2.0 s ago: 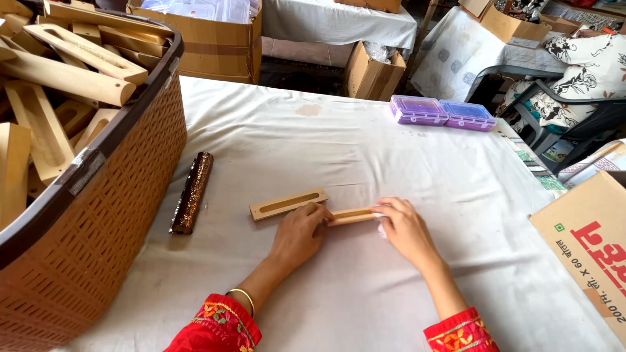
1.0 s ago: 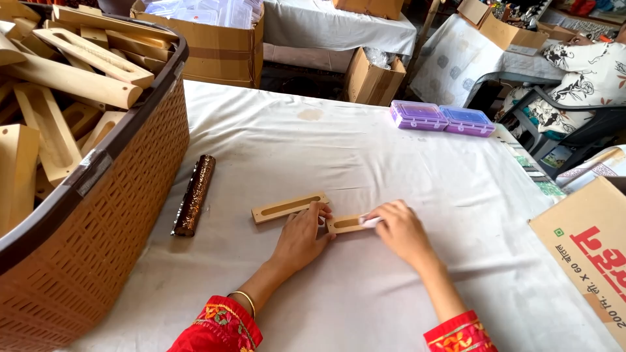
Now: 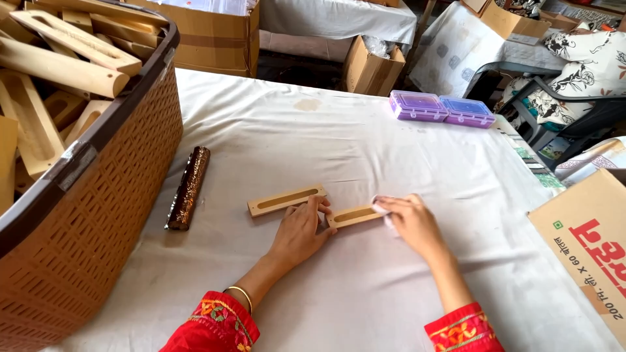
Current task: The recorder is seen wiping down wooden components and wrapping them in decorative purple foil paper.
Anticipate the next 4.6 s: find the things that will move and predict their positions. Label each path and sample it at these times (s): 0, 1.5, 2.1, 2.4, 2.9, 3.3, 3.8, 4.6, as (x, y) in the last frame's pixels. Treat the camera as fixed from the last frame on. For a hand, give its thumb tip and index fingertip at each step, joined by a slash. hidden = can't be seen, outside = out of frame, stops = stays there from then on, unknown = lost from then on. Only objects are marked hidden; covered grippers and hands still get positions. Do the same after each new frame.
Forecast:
grooved wooden half-cylinder: (357, 215) (348, 220) (424, 186) (438, 189) (428, 205) stops
grooved wooden half-cylinder: (286, 200) (286, 200) (292, 195) (331, 200) (340, 217) (357, 210) (347, 211) (341, 219)
small white wiping cloth: (384, 214) (365, 231) (424, 215) (444, 196) (355, 213) (330, 223) (383, 231) (355, 213)
left hand: (334, 230)/(325, 206) (329, 217)/(325, 205) (278, 221)/(267, 187) (317, 220)/(304, 185) (331, 234)/(316, 190) (329, 231)/(319, 189) (321, 214)/(316, 198) (326, 233)/(319, 202)
right hand: (393, 214)/(379, 202) (358, 227)/(355, 208) (431, 189)/(441, 196) (453, 181)/(459, 167) (355, 222)/(344, 207) (340, 235)/(326, 220) (378, 232)/(385, 223) (368, 223)/(349, 212)

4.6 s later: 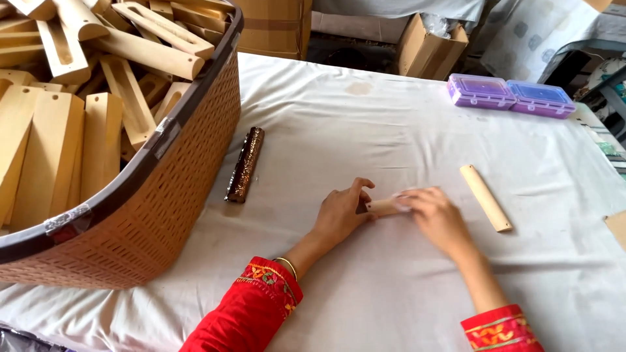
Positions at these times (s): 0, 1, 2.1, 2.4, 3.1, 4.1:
grooved wooden half-cylinder: (391, 205) (391, 205) (398, 203) (405, 201) (392, 203) (388, 200)
small white wiping cloth: (405, 200) (405, 208) (426, 204) (390, 209) (405, 205) (406, 208)
left hand: (374, 218)/(369, 187) (371, 219)/(364, 204) (371, 219)/(363, 205) (371, 218)/(363, 204) (373, 216)/(364, 204) (372, 214)/(372, 200)
right hand: (417, 212)/(399, 199) (404, 210)/(392, 195) (426, 209)/(411, 193) (396, 211)/(382, 197) (409, 205)/(398, 191) (412, 208)/(398, 194)

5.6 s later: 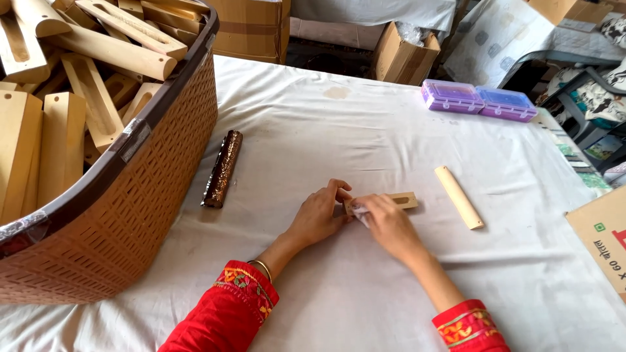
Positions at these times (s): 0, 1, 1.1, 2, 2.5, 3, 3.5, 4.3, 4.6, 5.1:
small white wiping cloth: (360, 213) (352, 205) (366, 204) (410, 201) (393, 192) (395, 196) (410, 199) (357, 210) (400, 200) (400, 205)
left hand: (351, 219)/(346, 190) (351, 220)/(347, 191) (351, 219)/(346, 191) (351, 211)/(349, 198) (353, 220)/(346, 206) (355, 223)/(346, 208) (356, 217)/(349, 202) (352, 219)/(352, 185) (355, 217)/(348, 188) (355, 220)/(348, 193)
right hand: (366, 213)/(358, 206) (362, 217)/(351, 203) (371, 212)/(357, 201) (402, 211)/(404, 194) (394, 198)/(392, 182) (407, 205)/(395, 189) (413, 205)/(403, 188) (377, 216)/(362, 205) (410, 204)/(395, 194) (405, 208)/(396, 199)

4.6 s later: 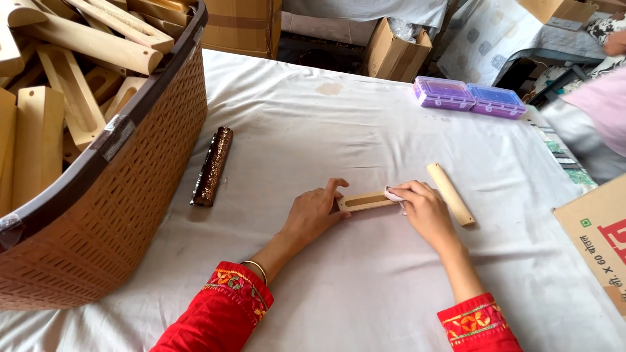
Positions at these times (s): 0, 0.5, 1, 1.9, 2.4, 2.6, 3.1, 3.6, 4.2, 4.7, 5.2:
grooved wooden half-cylinder: (450, 194) (450, 194) (450, 194) (413, 189) (370, 225) (376, 220) (364, 206) (364, 207) (360, 205) (362, 207) (370, 204)
grooved wooden half-cylinder: (370, 200) (370, 202) (368, 203) (342, 175) (337, 177) stops
small white wiping cloth: (394, 197) (393, 202) (393, 203) (430, 196) (388, 213) (408, 196) (384, 205) (384, 205) (374, 205) (374, 194) (399, 190)
left hand: (349, 214)/(342, 184) (349, 217)/(342, 190) (350, 218)/(342, 192) (333, 194)/(328, 175) (351, 235)/(352, 217) (356, 225)/(353, 211) (354, 227)/(345, 210) (351, 229)/(350, 204) (347, 223)/(349, 184) (349, 223)/(343, 177) (345, 213)/(349, 193)
right hand: (404, 201)/(390, 191) (399, 205)/(390, 196) (397, 207)/(391, 194) (430, 204)/(427, 186) (397, 222)/(373, 210) (401, 198)/(410, 181) (388, 214)/(379, 198) (392, 207)/(385, 200) (376, 207)/(371, 201) (383, 207)/(372, 196) (409, 199)/(397, 188)

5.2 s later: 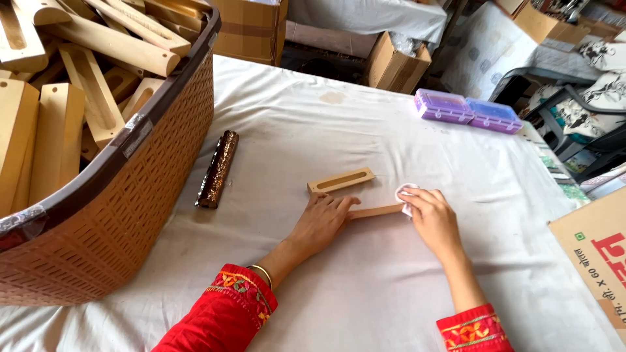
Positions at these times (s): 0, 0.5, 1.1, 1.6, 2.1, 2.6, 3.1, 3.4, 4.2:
grooved wooden half-cylinder: (376, 210) (370, 208) (370, 209) (375, 207) (369, 222) (371, 223) (378, 218) (360, 213) (381, 193)
grooved wooden half-cylinder: (341, 181) (341, 181) (341, 181) (341, 181) (341, 181) (341, 181) (341, 181) (341, 181) (370, 215)
small white wiping cloth: (405, 197) (397, 203) (394, 200) (404, 193) (385, 203) (387, 208) (544, 231) stops
left hand: (350, 218)/(354, 198) (348, 224)/(344, 207) (349, 224)/(346, 197) (347, 217)/(342, 205) (362, 242)/(358, 202) (360, 239)/(360, 201) (360, 232)/(356, 200) (346, 213)/(343, 192) (344, 223)/(338, 182)
right hand: (413, 206)/(401, 196) (402, 207)/(394, 193) (398, 214)/(391, 202) (407, 200)/(402, 191) (388, 212)/(384, 205) (398, 216)/(395, 210) (502, 210)/(533, 194) (375, 222)/(375, 200) (388, 204)/(386, 187)

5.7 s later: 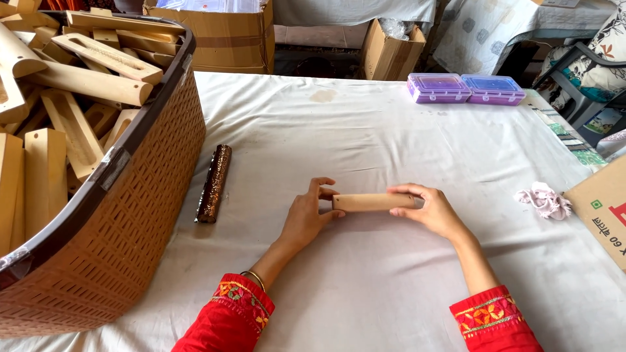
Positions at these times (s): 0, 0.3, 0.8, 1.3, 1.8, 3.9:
grooved wooden half-cylinder: (373, 201) (371, 201) (370, 201) (369, 206) (372, 210) (345, 213)
grooved wooden half-cylinder: (373, 208) (371, 208) (369, 208) (368, 213) (370, 218) (346, 220)
left hand: (344, 214)/(331, 182) (342, 214)/(329, 184) (343, 215)/(330, 184) (370, 230)/(366, 207) (329, 282)/(334, 243) (324, 222)/(321, 205)
right hand: (390, 215)/(388, 193) (397, 212)/(395, 187) (401, 210)/(398, 192) (404, 214)/(398, 196) (405, 218)/(400, 198) outside

